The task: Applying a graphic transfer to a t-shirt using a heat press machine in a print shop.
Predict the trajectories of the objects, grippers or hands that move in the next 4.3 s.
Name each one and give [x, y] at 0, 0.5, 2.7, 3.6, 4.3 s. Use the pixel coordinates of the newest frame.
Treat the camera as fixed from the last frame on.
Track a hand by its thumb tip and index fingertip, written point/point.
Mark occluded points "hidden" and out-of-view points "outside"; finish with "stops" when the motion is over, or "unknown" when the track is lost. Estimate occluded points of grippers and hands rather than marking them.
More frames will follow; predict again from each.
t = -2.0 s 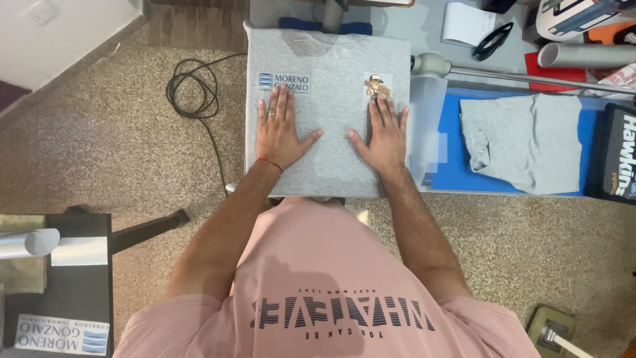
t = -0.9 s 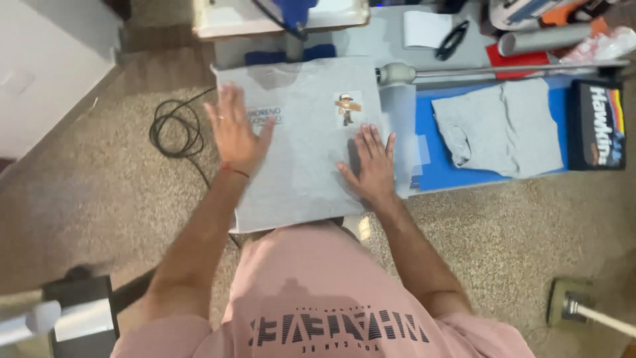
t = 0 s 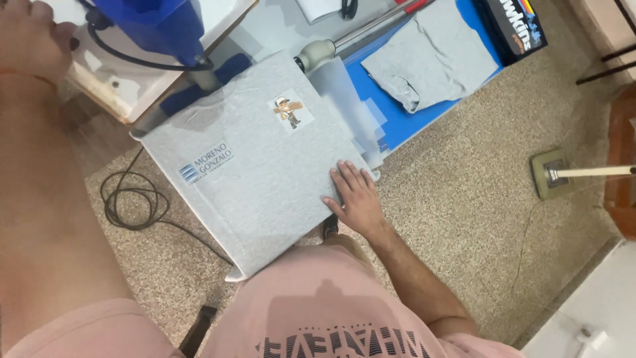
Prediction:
heat press swing head with white platen and blue control box: [144, 40] [77, 71] [280, 193] [281, 186] [278, 183]
black heat press lever handle: hidden hidden [322, 218] [345, 246] [338, 235]
left hand: [62, 23]/[40, 29] [91, 97]/[64, 111] [192, 181]/[196, 174] [199, 174]/[198, 168] [202, 168]/[195, 165]
right hand: [324, 200]/[332, 169] [338, 202]/[337, 174] [317, 221]/[360, 212] [344, 272]/[364, 251] [322, 212]/[362, 216]

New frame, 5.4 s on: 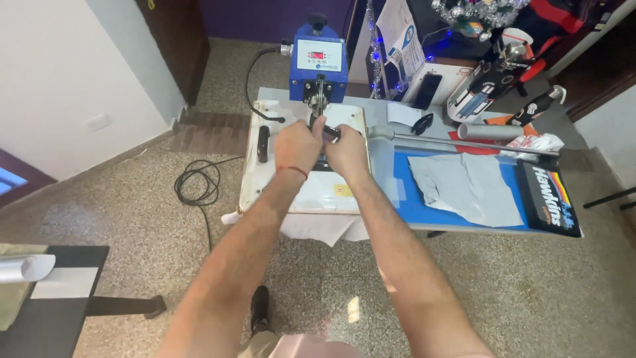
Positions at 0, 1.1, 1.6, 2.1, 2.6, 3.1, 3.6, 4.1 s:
heat press swing head with white platen and blue control box: [314, 141] [309, 119] [312, 125] stops
left hand: [324, 119]/[309, 137] [317, 119]/[311, 131] [312, 119]/[308, 134] [311, 119]/[309, 132] [314, 124]/[309, 131] stops
right hand: [327, 140]/[327, 138] [326, 129]/[324, 130] [324, 116]/[322, 135] [323, 118]/[322, 138] [321, 126]/[323, 137] stops

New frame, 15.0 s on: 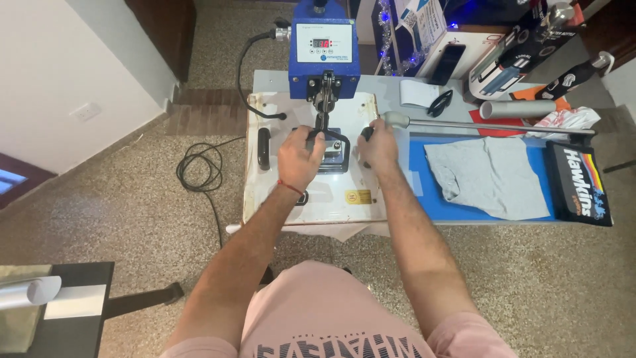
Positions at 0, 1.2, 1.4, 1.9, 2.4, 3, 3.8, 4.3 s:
left hand: [320, 132]/[315, 136] [272, 129]/[264, 131] [272, 129]/[264, 132] [271, 129]/[265, 133] [272, 129]/[269, 132] [272, 126]/[272, 131] [275, 129]/[271, 132] [274, 131]/[270, 132]
right hand: [359, 139]/[371, 127] [360, 133]/[363, 128] [359, 130]/[371, 135] [357, 132]/[373, 139] [361, 132]/[366, 130] [357, 133]/[356, 129] stops

